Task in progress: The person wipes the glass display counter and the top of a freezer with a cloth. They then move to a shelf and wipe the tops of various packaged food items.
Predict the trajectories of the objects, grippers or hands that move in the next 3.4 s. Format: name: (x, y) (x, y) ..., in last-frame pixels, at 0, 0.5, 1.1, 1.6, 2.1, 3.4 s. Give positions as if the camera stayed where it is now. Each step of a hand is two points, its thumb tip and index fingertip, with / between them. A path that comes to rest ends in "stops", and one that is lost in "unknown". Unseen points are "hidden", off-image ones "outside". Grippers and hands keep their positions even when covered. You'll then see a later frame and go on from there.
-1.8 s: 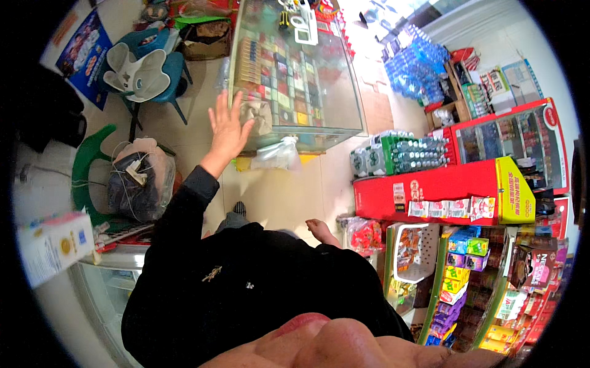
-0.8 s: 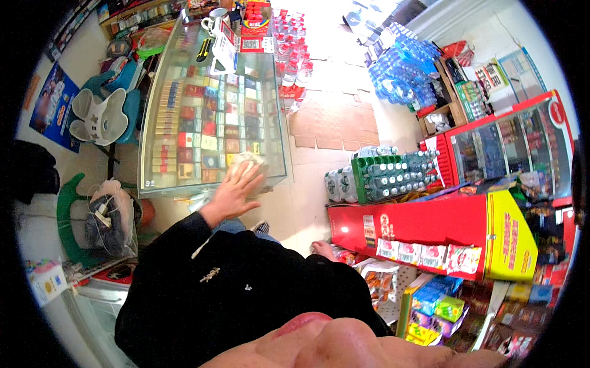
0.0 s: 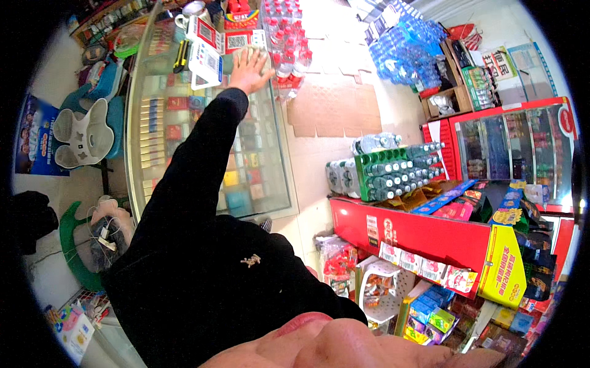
beige wiping cloth: (254, 59) (269, 188) (239, 194) (274, 206) (291, 217) (308, 248)
left hand: (272, 74)/(263, 56) (263, 223)/(277, 196) (242, 221)/(249, 199) (257, 222)/(269, 215) (282, 203)/(294, 196) (310, 237)/(319, 236)
right hand: (300, 266)/(299, 266) (319, 233)/(322, 226) (308, 217)/(311, 203) (289, 222)/(296, 204) (291, 228)/(301, 207) (324, 246)/(305, 225)

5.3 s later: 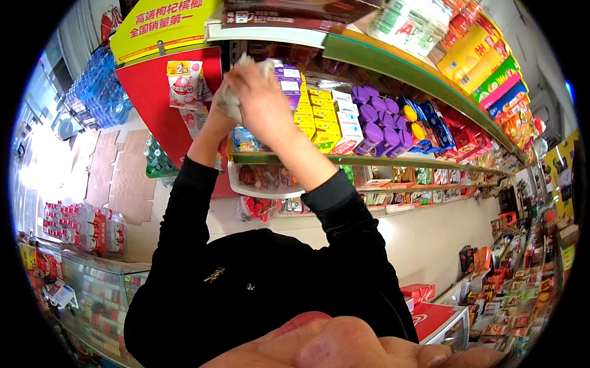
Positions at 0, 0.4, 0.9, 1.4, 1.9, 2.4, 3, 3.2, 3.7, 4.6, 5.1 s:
beige wiping cloth: (242, 87) (255, 117) (301, 102) (295, 142) (287, 84) (291, 77) (323, 103) (327, 88) (345, 101) (360, 87) (381, 130)
left hand: (249, 97)/(249, 70) (249, 109)/(248, 68) (278, 81)/(286, 59) (282, 91)/(278, 58) (278, 102)/(272, 57) (302, 136)/(318, 102) (307, 141)/(313, 110) (335, 146)/(331, 106) (337, 151)/(336, 111) (389, 152)/(388, 110) (372, 148)/(369, 111)
right hand: (246, 99)/(232, 75) (250, 153)/(239, 133) (290, 129)/(278, 113) (299, 139)/(292, 135) (293, 79)/(289, 75) (290, 80)/(292, 79) (328, 94)/(321, 89) (324, 94)/(325, 89) (354, 86)/(346, 84) (374, 88)/(372, 81) (382, 149)/(378, 138)

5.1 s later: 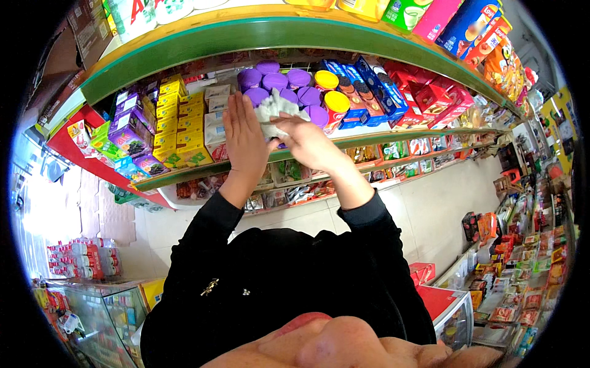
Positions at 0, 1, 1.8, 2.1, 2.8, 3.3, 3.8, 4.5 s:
beige wiping cloth: (277, 114) (338, 85) (337, 73) (349, 77) (370, 72) (394, 72) (400, 99) (434, 112)
left hand: (277, 138)/(245, 97) (331, 132)/(307, 80) (375, 141)/(370, 130) (357, 131)/(353, 126) (398, 120)/(397, 107) (394, 121)/(404, 99) (400, 124)/(412, 112) (416, 125)/(410, 114)
right hand: (282, 138)/(274, 125) (354, 76)/(350, 71) (341, 46)/(337, 41) (338, 97)/(336, 92) (386, 83)/(374, 69) (400, 63)/(398, 55) (407, 101)/(402, 90) (442, 101)/(437, 96)

